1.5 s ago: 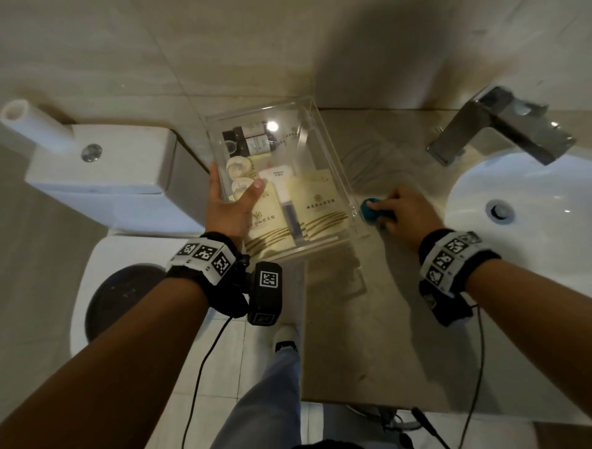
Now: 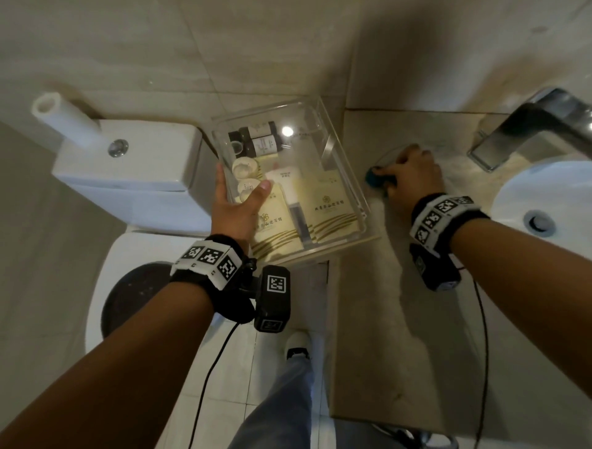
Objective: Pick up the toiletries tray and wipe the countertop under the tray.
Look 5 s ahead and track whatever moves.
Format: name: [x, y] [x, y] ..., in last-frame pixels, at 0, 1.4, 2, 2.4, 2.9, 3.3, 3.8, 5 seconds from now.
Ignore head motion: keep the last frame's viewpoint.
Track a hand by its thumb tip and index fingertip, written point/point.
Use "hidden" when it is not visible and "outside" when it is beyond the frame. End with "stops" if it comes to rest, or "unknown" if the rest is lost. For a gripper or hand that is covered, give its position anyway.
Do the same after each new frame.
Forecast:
clear plastic toiletries tray: [290, 181] [305, 176] [310, 181] [309, 182] [305, 181] [296, 176] [288, 173] [297, 170]
blue cloth: [377, 178] [457, 176] [454, 191] [461, 195] [423, 181] [406, 169] [386, 155] [384, 186]
left hand: [269, 184]/[224, 164] [282, 176]/[237, 156] [287, 179]/[240, 158] [287, 181]/[240, 159] [281, 178]/[236, 159] [273, 174]/[234, 155] [264, 171]/[222, 152] [273, 166]/[230, 148]
right hand: [388, 184]/[378, 169] [459, 183]/[457, 166] [462, 200]/[454, 182] [474, 204]/[465, 186] [437, 187]/[428, 170] [418, 176]/[407, 156] [391, 157]/[388, 143] [383, 185]/[384, 173]

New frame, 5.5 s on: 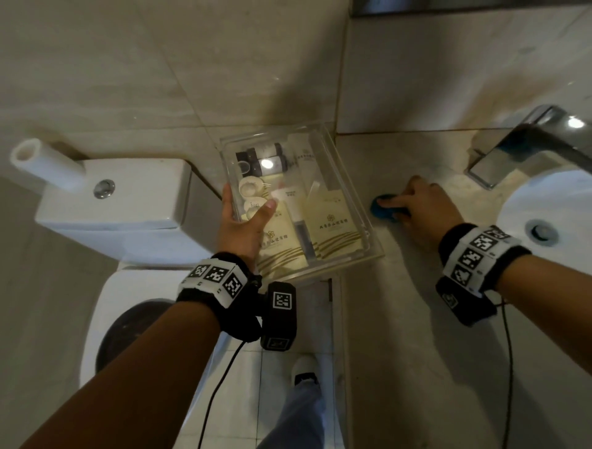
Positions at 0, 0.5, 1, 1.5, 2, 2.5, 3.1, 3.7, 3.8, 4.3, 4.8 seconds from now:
clear plastic toiletries tray: [296, 203] [298, 202] [297, 202] [311, 198] [310, 201] [291, 196] [283, 196] [285, 191] [286, 190] [292, 191] [298, 188]
blue cloth: [385, 207] [387, 209] [404, 197] [409, 191] [388, 184] [379, 161] [388, 154] [381, 179] [392, 174] [394, 191] [394, 200]
left hand: [274, 203]/[231, 184] [276, 200]/[233, 179] [275, 200]/[233, 180] [292, 196]/[252, 174] [289, 199]/[254, 177] [269, 195]/[229, 175] [260, 194]/[219, 172] [260, 189]/[221, 165] [261, 189]/[222, 164] [268, 190]/[229, 167] [273, 187]/[233, 164]
right hand: [395, 209]/[380, 196] [397, 217]/[389, 203] [417, 206]/[394, 197] [422, 194]/[409, 174] [399, 185]/[392, 167] [390, 160]/[379, 148] [399, 156]/[399, 143] [388, 179]/[379, 172] [406, 173]/[393, 165] [407, 189]/[395, 174] [407, 206]/[393, 186]

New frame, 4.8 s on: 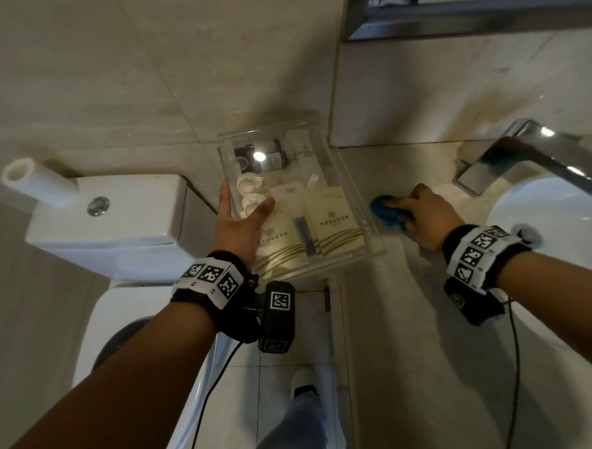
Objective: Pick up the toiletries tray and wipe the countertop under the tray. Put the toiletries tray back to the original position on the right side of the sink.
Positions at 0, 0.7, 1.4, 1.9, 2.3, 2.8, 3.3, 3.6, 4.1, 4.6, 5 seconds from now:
clear plastic toiletries tray: [297, 201] [294, 207] [306, 226] [308, 254] [317, 282] [337, 286] [339, 273] [340, 260] [333, 247] [378, 278] [508, 340]
blue cloth: [388, 210] [439, 189] [418, 234] [426, 256] [458, 276] [456, 300] [460, 296] [450, 238] [421, 244] [486, 312] [486, 312]
left hand: [272, 201]/[232, 180] [269, 210]/[223, 190] [278, 229]/[232, 204] [280, 259]/[237, 230] [289, 289]/[233, 257] [320, 297]/[247, 255] [317, 281]/[253, 248] [315, 268]/[263, 238] [310, 251]/[258, 222] [351, 278]/[289, 237] [475, 351]/[362, 274]
right hand: [401, 216]/[386, 196] [449, 197]/[443, 179] [432, 243]/[419, 221] [435, 263]/[424, 241] [471, 284]/[461, 260] [463, 304]/[450, 281] [465, 302]/[455, 277] [457, 245]/[450, 226] [429, 251]/[417, 229] [485, 275]/[461, 258] outside/[557, 341]

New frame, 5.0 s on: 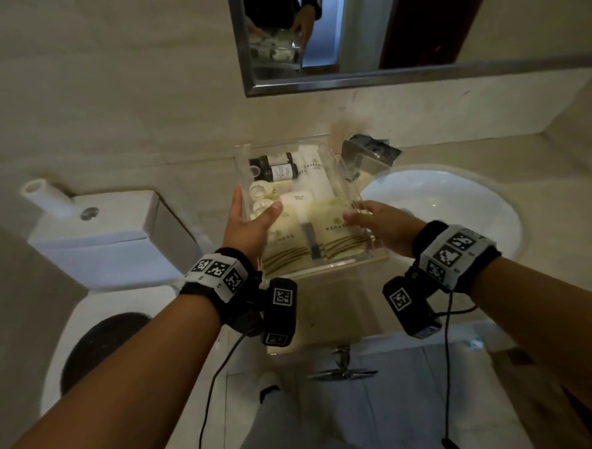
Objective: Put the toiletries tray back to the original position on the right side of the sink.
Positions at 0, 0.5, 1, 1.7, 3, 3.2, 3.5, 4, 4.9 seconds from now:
clear plastic toiletries tray: [306, 208] [356, 191] [377, 180] [490, 174] [547, 165] [542, 166] [531, 167] [533, 166] [532, 172]
left hand: [281, 205]/[240, 189] [328, 182]/[307, 158] [348, 172]/[329, 141] [461, 177]/[429, 139] [531, 164]/[473, 138] [530, 162]/[470, 139] [515, 167]/[469, 146] [522, 169]/[476, 150] [531, 177]/[498, 160]
right hand: [342, 212]/[340, 216] [396, 202]/[392, 217] [417, 195]/[411, 209] [540, 189]/[533, 210] outside/[588, 158] [586, 174]/[582, 157] [579, 175]/[573, 158] [567, 174]/[564, 162] [561, 183]/[561, 169]

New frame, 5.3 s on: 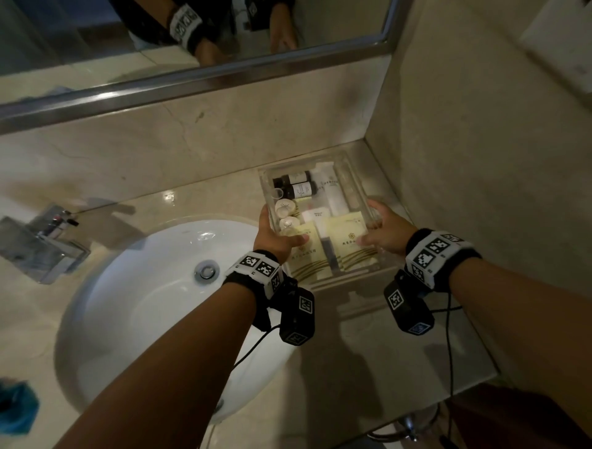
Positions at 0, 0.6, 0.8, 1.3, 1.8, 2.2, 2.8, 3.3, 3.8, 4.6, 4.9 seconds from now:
clear plastic toiletries tray: [321, 221] [319, 222] [320, 222] [322, 223] [335, 223] [337, 223] [320, 214] [318, 215] [311, 210] [313, 197] [312, 192]
left hand: [310, 237]/[274, 205] [309, 237]/[270, 209] [309, 248]/[272, 219] [306, 264]/[275, 228] [307, 259]/[285, 233] [304, 262]/[287, 253] [275, 230]/[263, 217] [296, 250]/[253, 236] [281, 238]/[243, 218] [290, 240]/[258, 203] [286, 232]/[253, 198]
right hand: [355, 244]/[367, 201] [358, 240]/[369, 200] [354, 239]/[367, 201] [355, 241]/[376, 226] [367, 249]/[375, 210] [385, 244]/[354, 225] [352, 266]/[330, 229] [354, 252]/[323, 227] [341, 249]/[310, 227] [334, 235]/[323, 200] [330, 232]/[323, 197]

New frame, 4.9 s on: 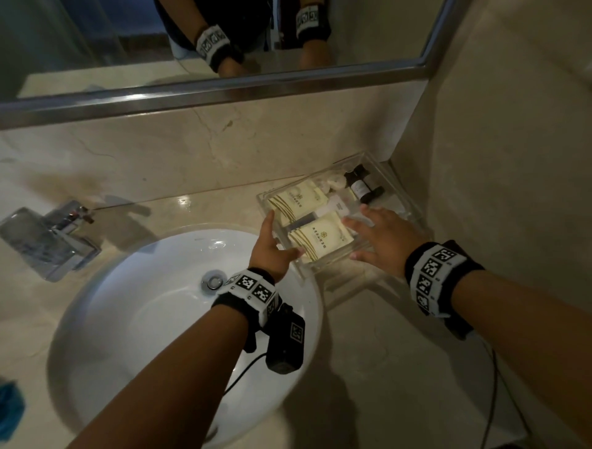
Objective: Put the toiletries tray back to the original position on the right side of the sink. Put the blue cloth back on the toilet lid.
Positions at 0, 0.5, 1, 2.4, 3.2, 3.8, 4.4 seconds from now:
clear plastic toiletries tray: [333, 211] [337, 206] [340, 202] [350, 195] [349, 184] stops
blue cloth: [9, 410] [9, 410] [9, 410] [9, 410] [9, 410] [9, 410] outside
left hand: [303, 249]/[272, 211] [300, 238]/[275, 201] [301, 228]/[277, 190] [314, 224]/[286, 195] [170, 263]/[162, 226] outside outside
right hand: [349, 255]/[344, 216] [375, 234]/[346, 207] [364, 237]/[349, 204] [363, 218]/[361, 197] [288, 244]/[285, 214] [32, 379]/[49, 333] outside

